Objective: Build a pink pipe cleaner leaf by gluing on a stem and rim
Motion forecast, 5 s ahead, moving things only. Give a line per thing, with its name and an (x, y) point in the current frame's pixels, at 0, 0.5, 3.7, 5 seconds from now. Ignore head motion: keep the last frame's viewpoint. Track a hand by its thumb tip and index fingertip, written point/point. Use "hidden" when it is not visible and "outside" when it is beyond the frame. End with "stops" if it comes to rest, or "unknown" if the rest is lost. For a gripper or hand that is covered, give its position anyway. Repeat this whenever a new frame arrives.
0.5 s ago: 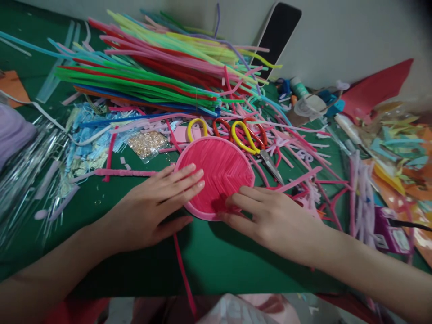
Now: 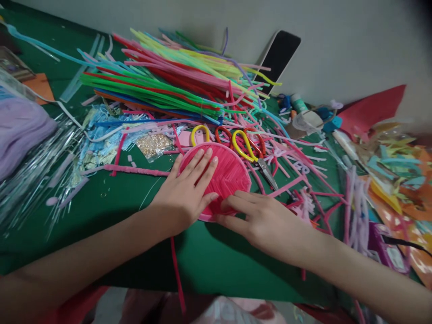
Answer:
pink hot glue gun: (302, 207) hidden (351, 184) (346, 189)
right hand: (225, 221)/(219, 219) (246, 212)/(228, 216) (406, 217)/(371, 195) (332, 207)/(422, 209)

